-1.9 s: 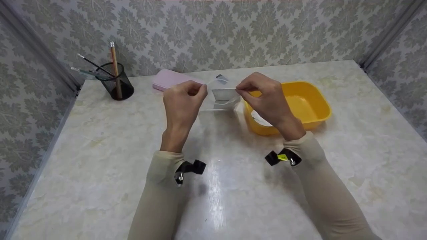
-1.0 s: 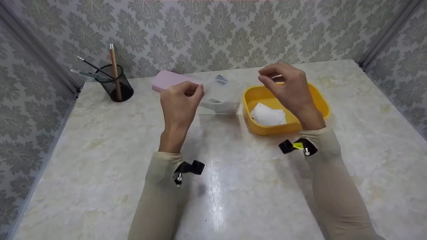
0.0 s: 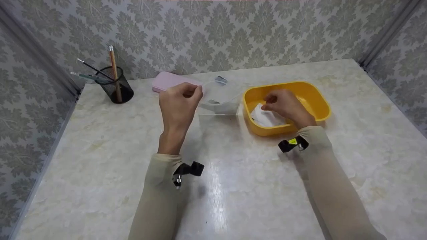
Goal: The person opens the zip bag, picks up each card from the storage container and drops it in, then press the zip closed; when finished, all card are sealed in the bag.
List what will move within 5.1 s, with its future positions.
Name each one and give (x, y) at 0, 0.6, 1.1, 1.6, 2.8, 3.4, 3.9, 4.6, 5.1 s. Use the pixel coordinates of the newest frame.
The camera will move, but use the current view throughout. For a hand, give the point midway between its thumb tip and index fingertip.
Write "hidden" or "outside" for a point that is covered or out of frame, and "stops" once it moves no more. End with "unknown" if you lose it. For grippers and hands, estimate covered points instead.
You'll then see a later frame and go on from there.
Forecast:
white card: (266, 116) (264, 116) (263, 117) (266, 113) (262, 84) (250, 74) (237, 75) (224, 91) (223, 98)
right hand: (258, 104) (260, 111) (259, 112) (260, 105) (270, 68) (268, 62) (261, 64) (237, 83) (234, 89)

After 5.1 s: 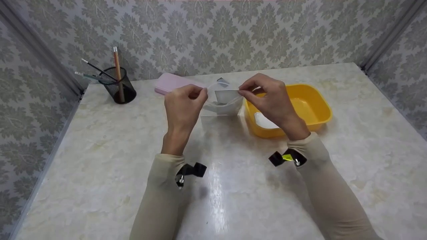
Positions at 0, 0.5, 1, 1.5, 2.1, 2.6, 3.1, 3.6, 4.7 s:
white card: (228, 97) (223, 98) (223, 107) hidden hidden hidden hidden hidden hidden
white card: (265, 121) (265, 121) (265, 121) (265, 121) (265, 121) (265, 121) (265, 122) (267, 119) (273, 104)
right hand: (236, 91) (232, 93) (236, 91) (257, 81) (256, 99) (255, 114) (256, 116) (256, 113) (266, 85)

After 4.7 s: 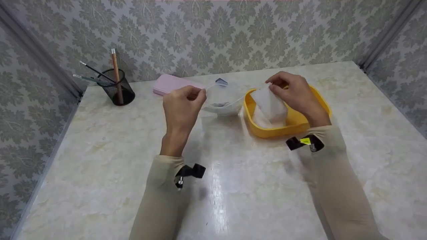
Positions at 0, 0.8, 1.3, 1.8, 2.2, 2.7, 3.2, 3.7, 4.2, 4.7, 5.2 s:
white card: (268, 103) (251, 73) (232, 83) (225, 94) (223, 97) (221, 98) (220, 106) hidden hidden hidden hidden
right hand: (264, 85) (269, 65) (249, 77) (236, 88) (234, 91) (233, 92) (235, 90) (254, 81) (257, 100) (256, 115) (257, 112)

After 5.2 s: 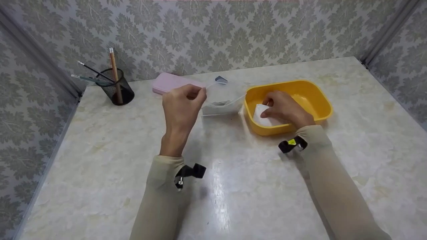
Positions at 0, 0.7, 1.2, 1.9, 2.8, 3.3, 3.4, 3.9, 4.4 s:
white card: (266, 115) (269, 109) (270, 104) (261, 85) (242, 76) (229, 87) (228, 89) (226, 94) (224, 102)
right hand: (258, 110) (261, 98) (263, 86) (267, 71) (264, 66) (246, 76) (244, 78) (236, 85) (233, 93)

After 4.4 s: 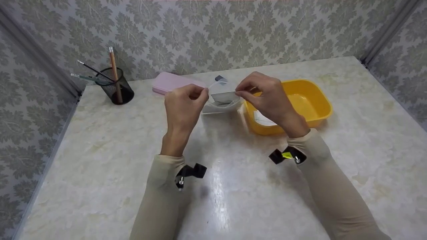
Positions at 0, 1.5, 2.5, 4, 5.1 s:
white card: (264, 117) (264, 117) (269, 114) (269, 97) (259, 72)
right hand: (233, 92) (256, 90) (259, 108) (264, 84) (274, 59)

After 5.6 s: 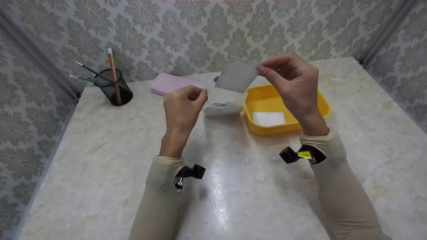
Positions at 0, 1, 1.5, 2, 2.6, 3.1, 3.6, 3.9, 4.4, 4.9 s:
white card: (237, 75) (225, 95) (224, 100) (222, 106) hidden hidden hidden hidden hidden hidden
right hand: (259, 67) (236, 87) (232, 94) (234, 96) (247, 86) (251, 98) (253, 111) (253, 116) (254, 115) (254, 109)

